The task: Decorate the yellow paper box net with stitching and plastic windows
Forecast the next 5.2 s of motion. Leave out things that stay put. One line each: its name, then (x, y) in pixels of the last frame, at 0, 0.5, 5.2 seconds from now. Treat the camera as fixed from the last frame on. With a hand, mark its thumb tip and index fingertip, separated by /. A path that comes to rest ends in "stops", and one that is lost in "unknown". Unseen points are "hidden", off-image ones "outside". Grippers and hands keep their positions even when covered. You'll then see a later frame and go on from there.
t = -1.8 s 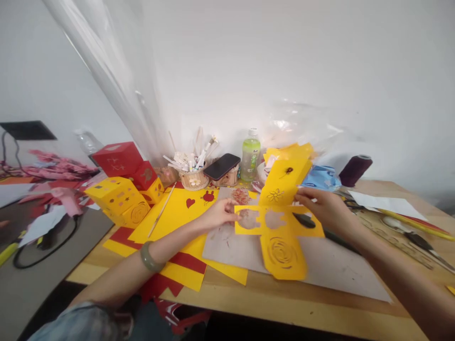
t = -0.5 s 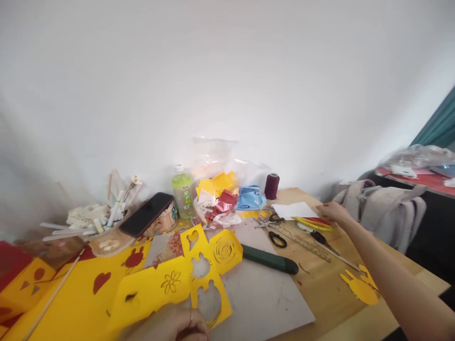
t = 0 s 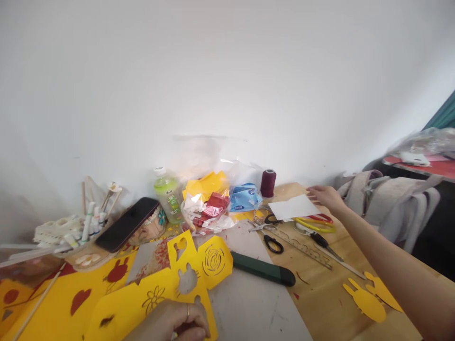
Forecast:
clear plastic sheet: (302, 192) (346, 154) outside
right hand: (306, 189)/(306, 188) (369, 160)/(360, 151) unknown

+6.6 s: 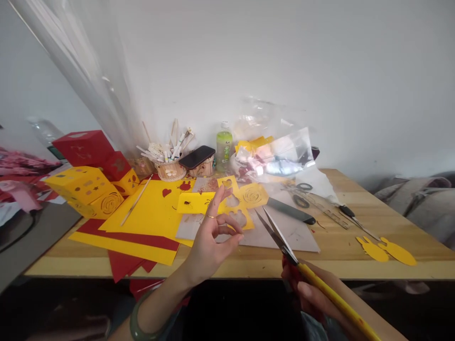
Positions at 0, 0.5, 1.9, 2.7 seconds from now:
red and yellow scissors: (291, 259) (291, 262) (295, 268) (291, 262)
clear plastic sheet: (274, 175) (282, 178) (287, 174) (289, 182)
left hand: (242, 234)/(221, 185) (247, 237)/(225, 186) (251, 243)/(223, 185) (258, 250)/(231, 189)
right hand: (292, 287)/(289, 293) (291, 288)/(277, 278) (292, 296)/(305, 307) (286, 281)/(297, 296)

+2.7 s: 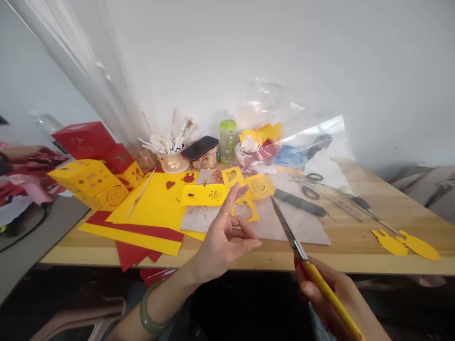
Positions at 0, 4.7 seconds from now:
red and yellow scissors: (301, 256) (280, 179)
clear plastic sheet: (302, 170) (214, 177)
left hand: (266, 243)/(236, 179) (190, 195)/(193, 174)
right hand: (297, 276)/(307, 290) (269, 193)/(275, 195)

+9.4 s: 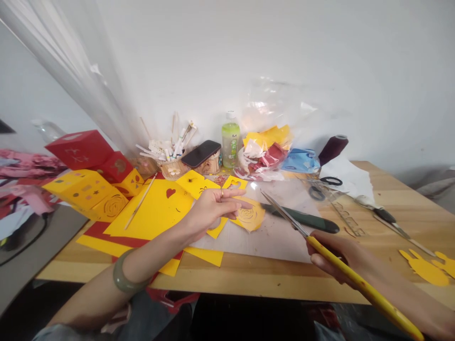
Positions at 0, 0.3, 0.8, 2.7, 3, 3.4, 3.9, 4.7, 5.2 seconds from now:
red and yellow scissors: hidden (306, 235) (301, 239) hidden (274, 208) stops
clear plastic sheet: (284, 199) (285, 199) (285, 199) (293, 186) stops
small clear plastic piece: hidden hidden hidden (228, 213) (237, 241) (245, 265) stops
left hand: (242, 205)/(247, 193) (242, 206)/(247, 194) (244, 212)/(250, 199) (219, 214)/(220, 206) (230, 226)/(225, 224) (245, 231)/(257, 241) (242, 232)/(256, 242) (238, 228)/(255, 241) (237, 226)/(255, 238)

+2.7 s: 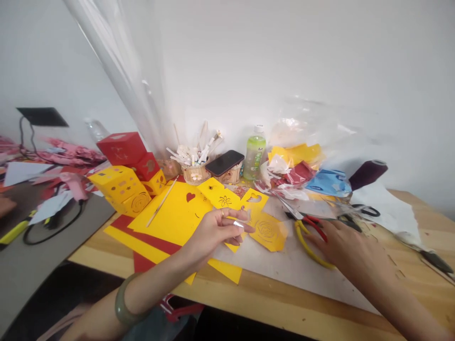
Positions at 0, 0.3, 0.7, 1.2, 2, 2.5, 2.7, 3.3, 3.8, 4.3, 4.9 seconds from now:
small clear plastic piece: (256, 230) (267, 264) (278, 293) (279, 298) (280, 297) (278, 296) (274, 294) stops
left hand: (247, 230)/(246, 221) (260, 245)/(253, 242) (278, 255)/(288, 268) (275, 255)/(288, 269) (270, 250)/(286, 267) (269, 247)/(286, 264) (269, 248)/(285, 265) (267, 247)/(282, 260) (266, 246)/(280, 262) stops

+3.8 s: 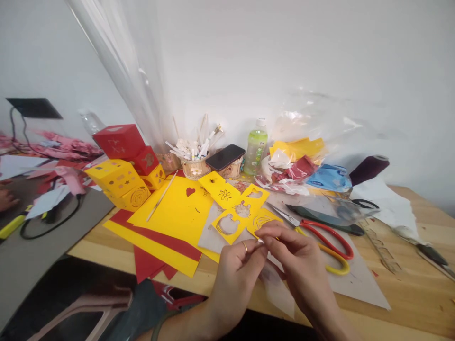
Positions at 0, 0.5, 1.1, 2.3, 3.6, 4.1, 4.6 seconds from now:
small clear plastic piece: (277, 286) (276, 286) (277, 287) (269, 260) (263, 277) (263, 277) (260, 273)
left hand: (269, 240)/(283, 255) (269, 241)/(283, 255) (269, 242)/(282, 258) (260, 242)/(274, 252) (261, 245)/(279, 248) (262, 247)/(280, 239) (261, 246)/(280, 254)
right hand: (261, 236)/(256, 237) (261, 237)/(257, 237) (261, 238)/(258, 239) (272, 253)/(255, 234) (270, 249)/(252, 235) (269, 247)/(256, 229) (269, 253)/(258, 231)

